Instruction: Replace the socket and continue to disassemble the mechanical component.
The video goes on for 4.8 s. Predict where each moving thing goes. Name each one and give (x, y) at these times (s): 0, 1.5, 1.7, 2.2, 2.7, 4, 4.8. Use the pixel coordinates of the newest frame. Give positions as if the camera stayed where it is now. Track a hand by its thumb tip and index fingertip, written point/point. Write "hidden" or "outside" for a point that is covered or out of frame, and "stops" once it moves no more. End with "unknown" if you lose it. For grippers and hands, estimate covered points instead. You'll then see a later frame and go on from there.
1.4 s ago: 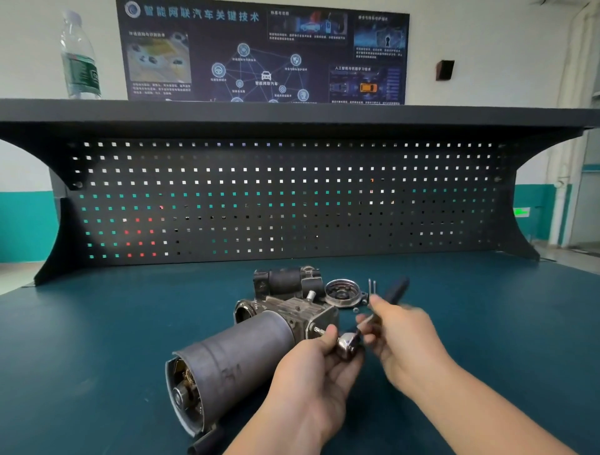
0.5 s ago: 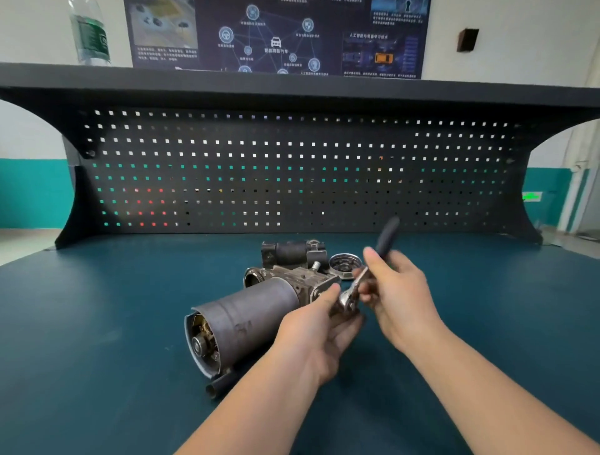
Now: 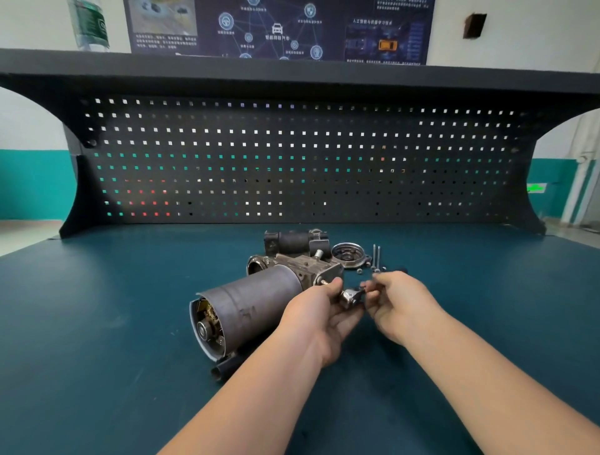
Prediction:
ratchet wrench with black handle: (373, 287) (373, 251) (372, 272) (370, 250) (374, 264) (376, 273) (374, 284)
right hand: (372, 271)/(372, 271) (362, 237)/(363, 247) (366, 253)/(365, 264) (358, 235)/(363, 245) (368, 243)/(373, 253) (372, 259)/(370, 264) (368, 269)/(367, 273)

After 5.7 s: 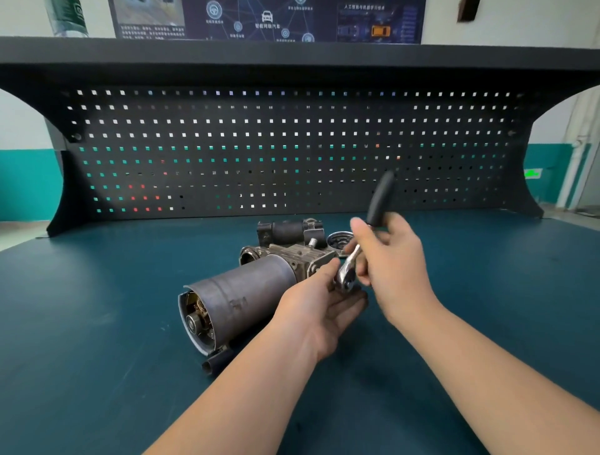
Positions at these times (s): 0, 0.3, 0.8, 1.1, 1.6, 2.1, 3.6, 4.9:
ratchet wrench with black handle: (366, 235) (360, 234) (352, 229) (372, 248) (356, 232) (368, 235) (335, 235) (329, 237)
right hand: (352, 219)/(357, 227) (348, 221)/(355, 225) (336, 224)/(341, 224) (368, 230)/(368, 239) (339, 222)/(346, 224) (356, 221)/(358, 225) (312, 240)/(319, 235) (311, 245)/(320, 242)

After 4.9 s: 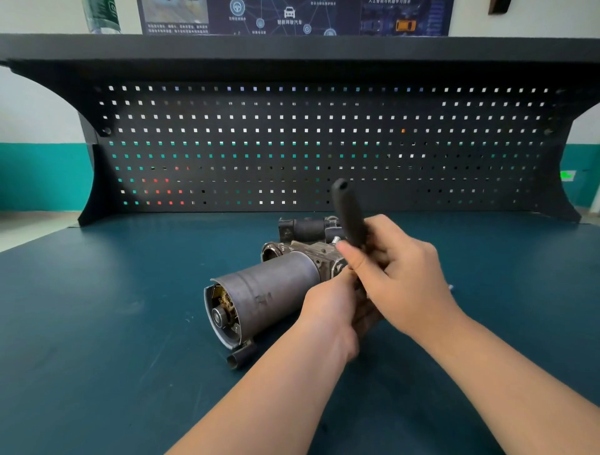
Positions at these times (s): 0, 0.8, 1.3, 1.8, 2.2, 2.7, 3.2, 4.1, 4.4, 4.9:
ratchet wrench with black handle: (356, 235) (374, 229) (399, 237) (400, 266) (367, 230) (382, 228) (385, 228) (396, 262) (399, 240) (395, 279)
left hand: (367, 260)/(385, 265) (372, 270)/(388, 273) (371, 266)/(382, 277) (370, 273)/(378, 282) (373, 272)/(383, 281) (368, 270)/(382, 273) (367, 269)/(378, 269) (372, 269)/(379, 275) (377, 262)/(384, 271) (370, 270)/(376, 276)
right hand: (340, 243)/(349, 241) (358, 228)/(363, 238) (389, 221)/(389, 233) (396, 252)/(393, 257) (348, 232)/(355, 239) (362, 219)/(368, 243) (366, 219)/(374, 227) (390, 242)/(390, 252) (387, 222)/(387, 234) (393, 261)/(391, 264)

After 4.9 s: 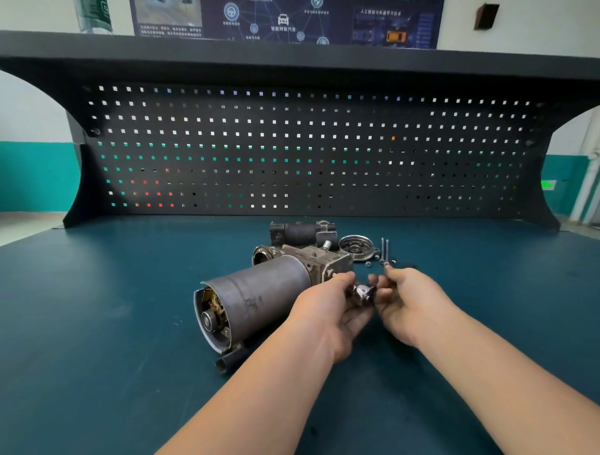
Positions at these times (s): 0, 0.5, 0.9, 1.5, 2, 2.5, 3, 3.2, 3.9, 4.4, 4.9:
ratchet wrench with black handle: (384, 283) (389, 248) (356, 237) (387, 242) (384, 279) (387, 265) (381, 239) (385, 280) (386, 274) (387, 244) (388, 257)
left hand: (360, 274)/(366, 280) (360, 273)/(368, 279) (361, 275)/(371, 275) (360, 268)/(368, 280) (359, 275)/(366, 280) (360, 277)/(368, 283) (357, 275)/(371, 279) (362, 277)/(371, 283) (362, 277)/(371, 285) (358, 274)/(372, 281) (337, 265)/(351, 274)
right hand: (382, 265)/(381, 268) (383, 228)/(381, 241) (337, 243)/(346, 241) (376, 226)/(377, 238) (379, 261)/(381, 264) (380, 247)/(379, 257) (369, 225)/(370, 239) (379, 263)/(379, 268) (379, 256)/(380, 265) (376, 226)/(374, 244) (379, 239)/(374, 252)

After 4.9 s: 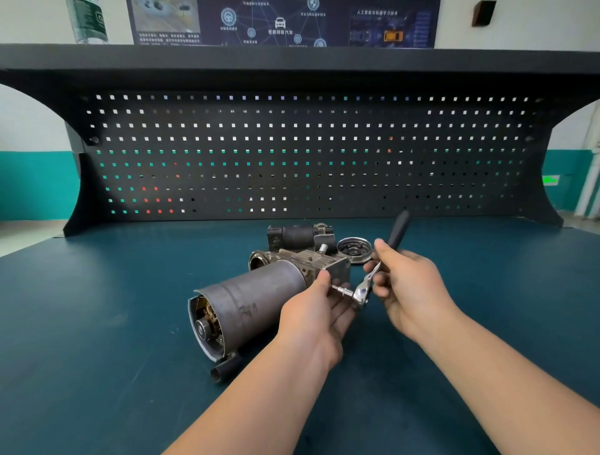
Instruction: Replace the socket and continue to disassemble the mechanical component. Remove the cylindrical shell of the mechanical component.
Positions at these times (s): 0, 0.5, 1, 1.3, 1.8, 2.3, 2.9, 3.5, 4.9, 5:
ratchet wrench with black handle: (382, 261) (425, 248) (462, 267) (449, 268) (441, 294) (450, 296) (444, 295) stops
mechanical component with grey cylindrical shell: (269, 294) (269, 294) (269, 294) (269, 294) (283, 290) (276, 289) (277, 288) (260, 278) (303, 279) (301, 281)
small metal screw: (331, 285) hidden hidden hidden (370, 267) (370, 267) hidden hidden hidden hidden
left hand: (332, 270)/(346, 278) (366, 267)/(374, 288) (365, 255)/(371, 257) (366, 261)/(364, 260) (325, 253)/(321, 236) (267, 319)/(201, 269) (263, 321)/(212, 274) (160, 228)/(143, 194) (303, 296)/(307, 252) (301, 298)/(306, 256)
right hand: (374, 242)/(369, 255) (418, 230)/(415, 243) (462, 255)/(465, 263) (448, 257)/(444, 265) (438, 279)/(455, 285) (437, 276)/(469, 279) (298, 323)/(267, 257) (231, 328)/(258, 257) (308, 251)/(307, 278) (308, 257)/(307, 285)

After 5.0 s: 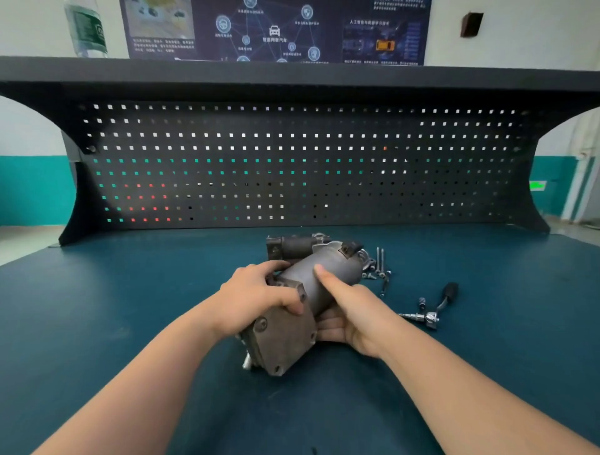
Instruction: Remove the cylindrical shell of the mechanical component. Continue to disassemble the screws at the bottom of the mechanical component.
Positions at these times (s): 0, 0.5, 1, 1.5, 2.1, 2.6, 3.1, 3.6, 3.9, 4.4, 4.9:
ratchet wrench with black handle: (442, 304) (443, 303) (449, 296) (384, 262) (368, 275) (369, 289) (359, 260) (342, 253) (365, 297) (363, 275) (351, 252)
left hand: (304, 311)/(308, 268) (297, 302)/(305, 263) (315, 294)/(305, 255) (336, 303)/(342, 303) (330, 292)/(340, 292) (332, 287)/(339, 291) (329, 284)/(339, 289) (334, 288)/(347, 293) stops
right hand: (309, 269)/(307, 295) (439, 287)/(452, 298) (445, 279)/(444, 287) (376, 249)/(374, 257) (357, 255)/(367, 267) (356, 269)/(359, 284) (340, 236)/(358, 260) (322, 241)/(332, 249) (364, 284)/(361, 290) (368, 250)/(363, 268) (338, 234)/(345, 251)

